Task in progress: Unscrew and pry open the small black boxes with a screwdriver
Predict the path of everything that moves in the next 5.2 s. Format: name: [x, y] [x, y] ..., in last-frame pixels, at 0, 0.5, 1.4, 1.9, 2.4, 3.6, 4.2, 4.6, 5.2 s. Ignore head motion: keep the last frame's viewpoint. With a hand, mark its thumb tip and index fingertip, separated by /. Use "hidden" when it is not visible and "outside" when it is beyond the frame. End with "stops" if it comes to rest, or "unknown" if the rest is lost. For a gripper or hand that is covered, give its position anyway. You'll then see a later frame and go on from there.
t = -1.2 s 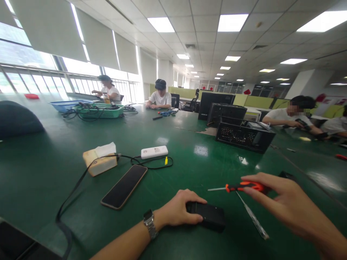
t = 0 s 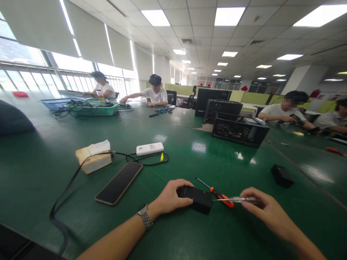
small black box: [196, 198] [196, 198] [195, 198] [198, 201] [200, 204] [202, 205] [202, 206] stops
flat black box lid: [197, 194] [197, 195] [196, 194] [199, 198] [201, 201] [203, 201] [204, 201] [206, 202] [207, 202]
clear-handled screwdriver: [236, 200] [234, 198] [234, 197] [236, 204] [231, 212] [230, 218] [225, 213] [230, 214] [226, 212]
left hand: [192, 203]/[193, 188] [193, 201]/[194, 188] [193, 200]/[193, 188] [194, 204]/[195, 191] [197, 211]/[198, 196] [197, 212]/[198, 196] [199, 213]/[198, 198] [199, 214]/[199, 199] [201, 216]/[199, 200]
right hand: [242, 203]/[240, 202] [243, 201]/[240, 199] [241, 200]/[239, 198] [242, 205]/[238, 207] [236, 212]/[235, 218] [234, 221]/[237, 234] [225, 217]/[228, 229] [224, 214]/[230, 227] [220, 212]/[224, 222]

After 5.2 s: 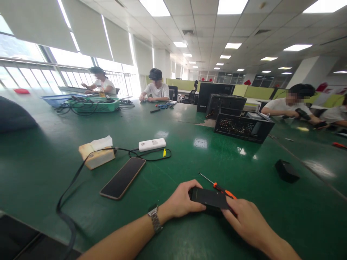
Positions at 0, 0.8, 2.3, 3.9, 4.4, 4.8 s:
flat black box lid: [210, 198] [213, 184] [213, 192] hidden hidden hidden
clear-handled screwdriver: [230, 207] [223, 185] [218, 202] hidden hidden hidden
left hand: [204, 211]/[202, 196] [204, 212]/[203, 196] [183, 172]/[188, 170] [191, 180]/[194, 177] [192, 183]/[196, 179] [193, 183]/[196, 179]
right hand: [223, 207]/[227, 217] [224, 189]/[218, 178] [218, 202]/[210, 191] unknown

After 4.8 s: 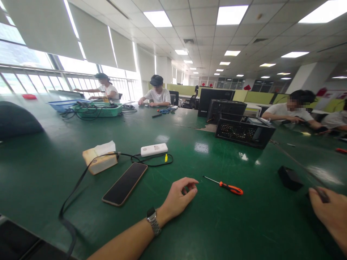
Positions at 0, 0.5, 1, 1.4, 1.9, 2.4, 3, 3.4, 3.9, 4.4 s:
small black box: [290, 178] [290, 178] [260, 173] [209, 203] [208, 204] [208, 204] [211, 207] [212, 213] [209, 229] [209, 218]
orange and black screwdriver: [227, 186] [227, 186] [227, 186] [227, 186] [227, 186] [239, 181] [242, 185] [253, 188] [260, 203] [259, 209]
clear-handled screwdriver: hidden [288, 179] [278, 183] [233, 199] [244, 184] [252, 185] stops
left hand: [196, 189]/[200, 185] [197, 191]/[200, 186] [197, 193]/[199, 178] [203, 210]/[203, 191] [202, 209]/[202, 193] [203, 209]/[202, 194] [203, 208]/[202, 194] [201, 209]/[200, 195] [196, 216]/[197, 199] [196, 216]/[198, 199]

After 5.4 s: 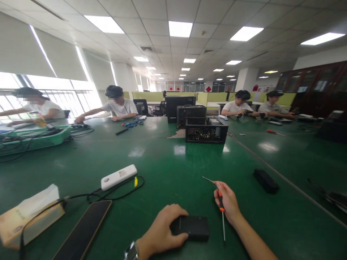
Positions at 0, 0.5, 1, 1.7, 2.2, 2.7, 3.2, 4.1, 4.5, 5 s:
small black box: [191, 227] [184, 223] [185, 223] [185, 224] [185, 224] [185, 224] [185, 224] [185, 223] [186, 224] [181, 219]
orange and black screwdriver: [222, 207] [203, 189] [193, 197] [193, 194] [191, 205] [188, 207] [185, 211] [188, 207] [203, 191] [196, 198]
left hand: [184, 237]/[188, 218] [181, 233]/[183, 216] [181, 232]/[184, 217] [183, 232]/[184, 216] [182, 234]/[185, 216] [182, 234]/[185, 215] [182, 234]/[185, 215] [182, 234]/[185, 214] [184, 234]/[185, 214] [179, 226]/[180, 211]
right hand: [218, 183]/[215, 184] [203, 161]/[207, 171] [195, 168]/[202, 183] [188, 176]/[191, 187] [188, 188]/[197, 199] [184, 191]/[194, 201] [190, 203]/[182, 196] [192, 200]/[190, 195] [209, 193]/[210, 189] [216, 188]/[217, 183]

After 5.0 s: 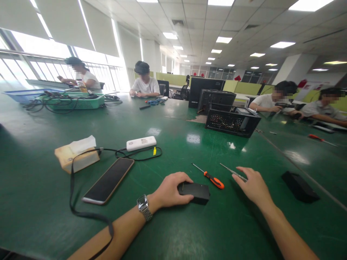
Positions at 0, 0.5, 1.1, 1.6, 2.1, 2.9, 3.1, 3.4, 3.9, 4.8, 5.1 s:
clear-handled screwdriver: [236, 174] [224, 183] [224, 188] [224, 189] [226, 191] [223, 200] [221, 199] [218, 197] [215, 196] [219, 195] [220, 196]
left hand: [191, 198]/[193, 185] [188, 191]/[190, 180] [188, 192]/[190, 181] [188, 192]/[190, 181] [189, 195]/[192, 184] [190, 198]/[193, 186] stops
right hand: [233, 177]/[234, 173] [234, 181]/[229, 184] [232, 188]/[227, 188] [231, 186]/[227, 190] [232, 188]/[229, 192] [229, 200]/[226, 204] [225, 202]/[222, 205] [221, 196]/[222, 203] [214, 193]/[217, 202] [218, 198]/[215, 199] [216, 199]/[211, 198]

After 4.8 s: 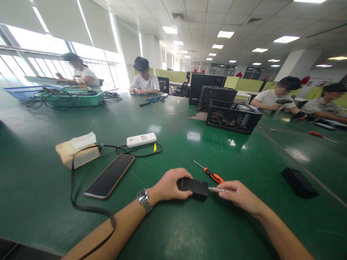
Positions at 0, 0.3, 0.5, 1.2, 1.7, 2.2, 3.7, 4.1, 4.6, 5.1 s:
clear-handled screwdriver: [219, 190] [220, 190] [216, 190] [217, 189] [218, 192] [218, 191] [215, 189] [217, 189] [217, 190] [193, 159]
right hand: [218, 193]/[215, 194] [216, 194]/[211, 193] [216, 186]/[211, 184] [218, 179]/[213, 181] [217, 181]/[213, 182] [222, 191]/[219, 187] [216, 186]/[218, 194] [219, 186]/[222, 195] [222, 181]/[222, 191] [215, 192]/[219, 196]

